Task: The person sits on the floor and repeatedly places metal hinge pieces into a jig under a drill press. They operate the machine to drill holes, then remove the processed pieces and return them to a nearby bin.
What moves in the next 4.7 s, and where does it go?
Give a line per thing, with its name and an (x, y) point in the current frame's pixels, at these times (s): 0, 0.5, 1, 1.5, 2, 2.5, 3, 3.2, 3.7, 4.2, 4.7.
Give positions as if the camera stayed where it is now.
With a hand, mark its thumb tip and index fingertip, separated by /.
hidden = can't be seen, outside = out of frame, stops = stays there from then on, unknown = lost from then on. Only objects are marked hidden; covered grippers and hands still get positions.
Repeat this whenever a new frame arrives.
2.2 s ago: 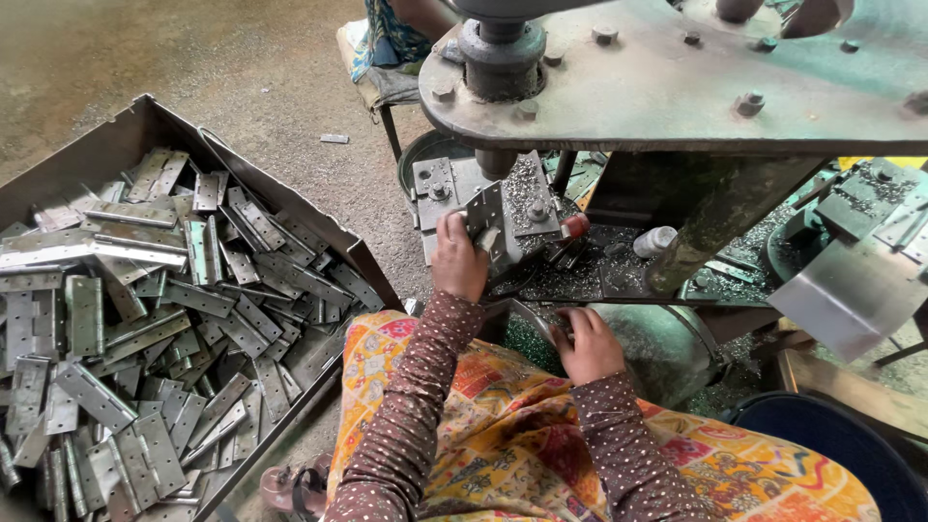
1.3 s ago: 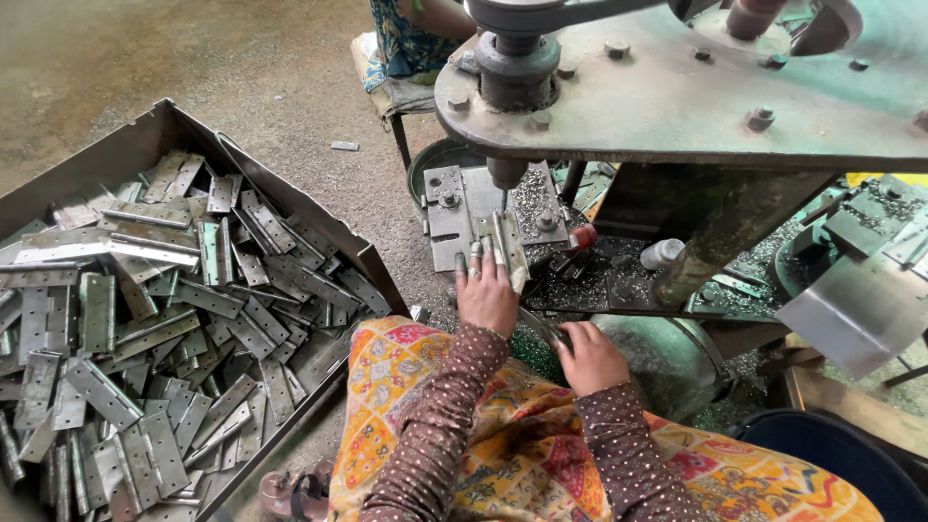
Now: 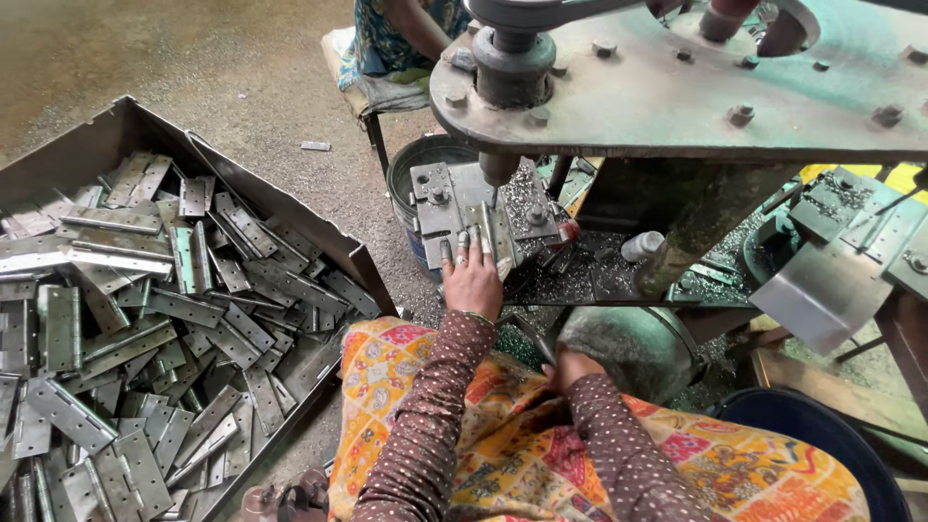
steel butt hinge: (487, 235) (479, 213) (476, 203) (478, 203) (479, 200) (469, 179) stops
drill press lever handle: (538, 341) (539, 339) (540, 335) (540, 327) (537, 343) (539, 333) (537, 332) (544, 342) (554, 330) (545, 335) (538, 338)
left hand: (486, 268)/(482, 255) (483, 245)/(478, 232) (486, 236)/(481, 233) (485, 249)/(480, 239) (485, 247)/(481, 240) (476, 233)/(476, 231) (475, 232)/(473, 232) (484, 237)/(483, 234) (294, 319)/(269, 320) (269, 352)/(234, 355) (393, 319)/(385, 300)
right hand: (545, 369)/(557, 349) (545, 364)/(558, 359) (549, 360)/(560, 351) (547, 353)/(564, 345) (539, 365)/(552, 357) (543, 356)/(563, 352) (542, 357)/(562, 358) (545, 363)/(560, 352) (553, 356)/(576, 352) (545, 361)/(564, 357) (539, 362)/(559, 353)

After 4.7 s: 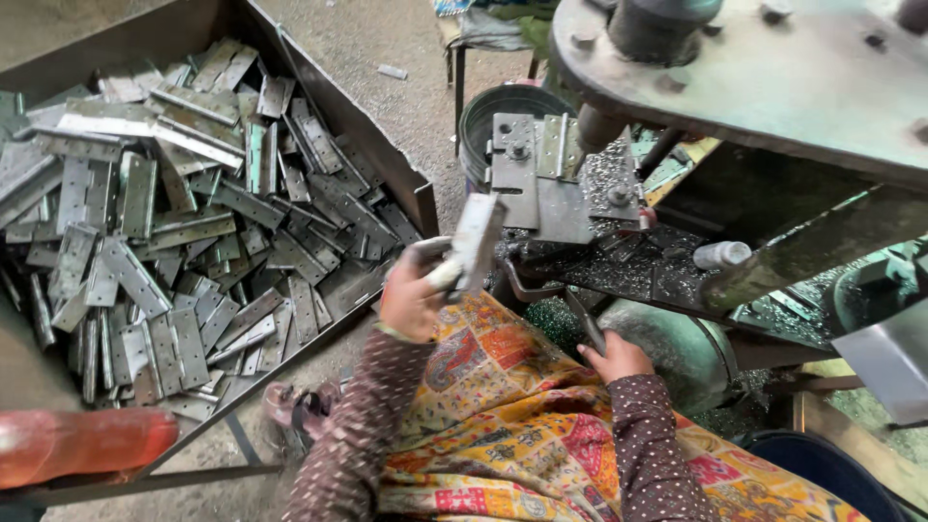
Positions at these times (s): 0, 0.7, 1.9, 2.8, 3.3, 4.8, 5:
steel butt hinge: (476, 244) (562, 213) (560, 179) (563, 150) (563, 159) (569, 243) (571, 218)
drill press lever handle: (586, 322) (588, 317) (594, 312) (595, 308) (585, 325) (590, 298) (586, 304)
left hand: (449, 270)/(444, 248) (580, 243)/(556, 208) (561, 219)/(553, 209) (559, 205)/(555, 200) (557, 206)/(551, 202) (549, 263)/(559, 242) (565, 230)/(553, 228)
right hand: (581, 346)/(603, 343) (584, 337)/(610, 334) (594, 338)/(611, 333) (594, 344)/(610, 341) (585, 347)/(600, 341) (595, 310)/(612, 303) (594, 313)/(608, 305)

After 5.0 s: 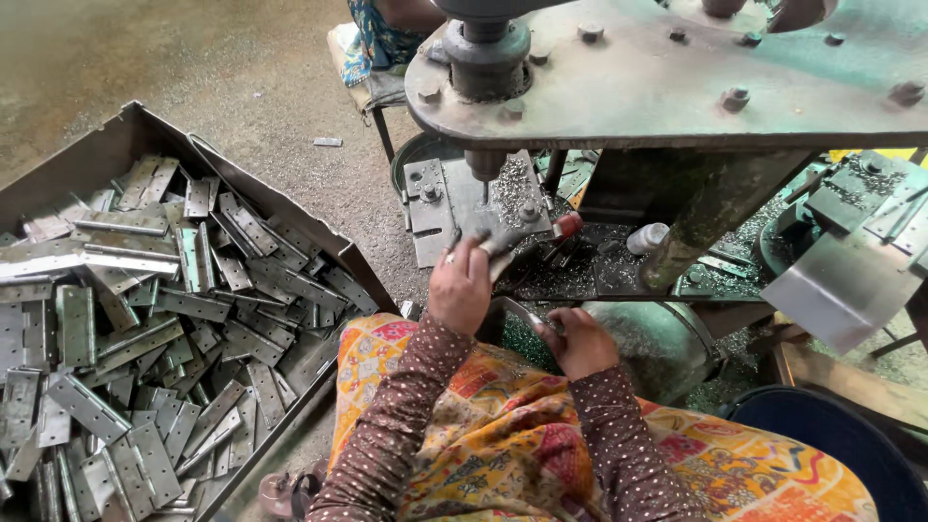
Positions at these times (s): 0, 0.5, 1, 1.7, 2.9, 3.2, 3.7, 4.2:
steel butt hinge: (496, 244) (468, 230) (485, 218) (487, 208) (487, 194) (486, 193) (482, 175) (477, 173)
drill press lever handle: (534, 319) (536, 317) (539, 333) (547, 333) (545, 319) (547, 336) stops
left hand: (493, 255)/(482, 256) (450, 256)/(444, 236) (489, 253)/(480, 237) (488, 242)/(481, 228) (490, 243)/(485, 236) (488, 237)/(484, 228) (482, 222)/(479, 220) (445, 265)/(441, 254)
right hand: (542, 326)/(555, 315) (541, 329)/(556, 320) (538, 354)/(556, 342) (544, 357)/(564, 345) (554, 348)/(572, 338) (553, 364)/(565, 355) (549, 352)/(572, 349) (553, 354)/(571, 337)

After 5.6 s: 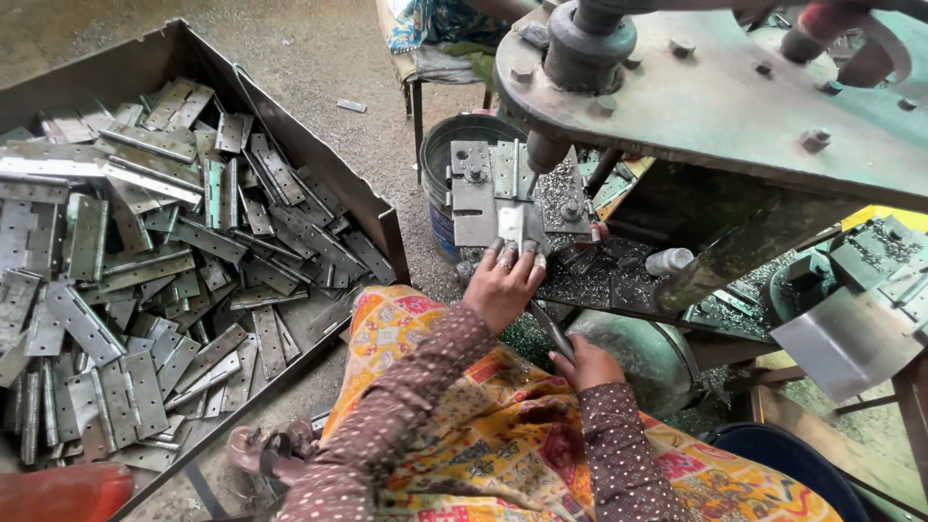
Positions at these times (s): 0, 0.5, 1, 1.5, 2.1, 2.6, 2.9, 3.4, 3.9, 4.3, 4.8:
steel butt hinge: (519, 231) (520, 229) (520, 212) (522, 220) (514, 205) (513, 204) (514, 190) (518, 174) (518, 169) (517, 173) (522, 163)
left hand: (531, 270)/(540, 250) (521, 271)/(515, 255) (526, 250)/(516, 237) (523, 259)/(515, 236) (516, 241)/(511, 227) (512, 247)/(508, 240) (508, 243)/(507, 237) (513, 208)/(512, 208) stops
right hand: (553, 355)/(569, 344) (561, 351)/(578, 345) (557, 348)/(580, 347) (550, 371)/(564, 363) (552, 365)/(567, 359) (559, 366)/(579, 366) (547, 380)/(564, 380) (553, 359)/(575, 361) (564, 361)/(576, 357) (560, 347)/(577, 346) (553, 367)/(567, 362)

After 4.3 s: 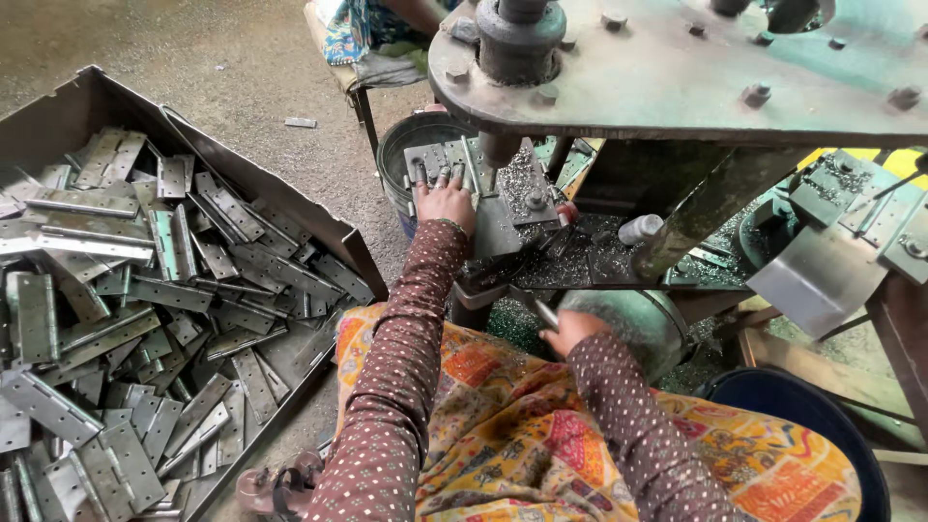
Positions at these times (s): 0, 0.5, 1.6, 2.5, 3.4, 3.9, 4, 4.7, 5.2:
steel butt hinge: (468, 168) (471, 157) (504, 233) (511, 213) (486, 231) (481, 224) (483, 220) (471, 193) (482, 211)
left hand: (463, 200)/(466, 197) (465, 205)/(468, 201) (483, 236)/(474, 227) (483, 240)/(480, 228) (488, 274)/(480, 254) (491, 269)/(478, 247) (480, 259)/(472, 236) (455, 199)/(440, 185) (494, 243)/(479, 220)
right hand: (544, 334)/(561, 329) (542, 353)/(555, 345) (556, 325)/(564, 314) (561, 327)/(565, 316) (555, 323)/(564, 311) (551, 346)/(567, 345) (547, 351)/(557, 349) (547, 341)/(565, 332) (548, 341)/(565, 334)

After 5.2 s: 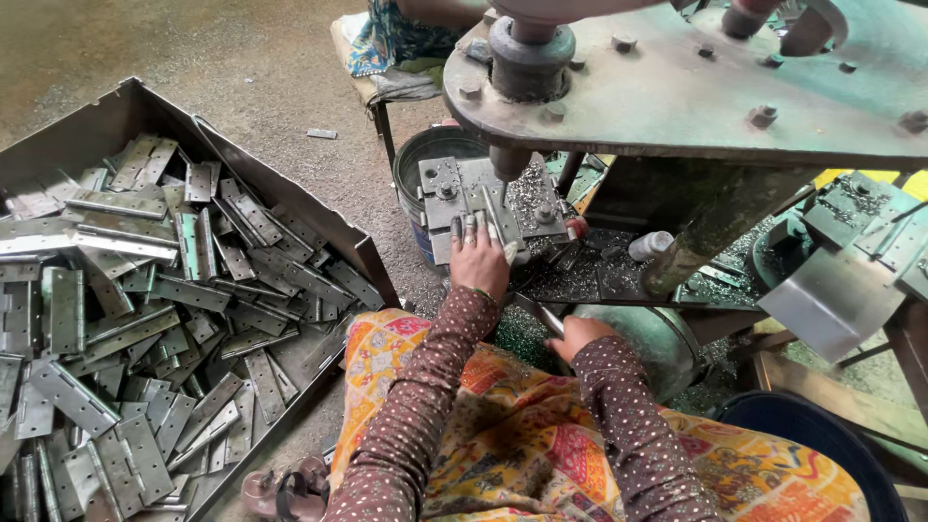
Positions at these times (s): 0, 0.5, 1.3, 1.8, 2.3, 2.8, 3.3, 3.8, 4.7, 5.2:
steel butt hinge: (492, 216) (487, 210) (489, 206) (488, 208) (491, 199) (487, 207) (488, 201) (486, 203) (483, 182) (483, 177)
left hand: (503, 247)/(489, 225) (493, 239)/(486, 231) (498, 237)/(487, 222) (496, 236)/(487, 225) (503, 234)/(493, 237) (503, 235)/(492, 236) (504, 231)/(493, 238) (498, 236)/(488, 237) (495, 224)/(488, 222) (485, 219)/(479, 210)

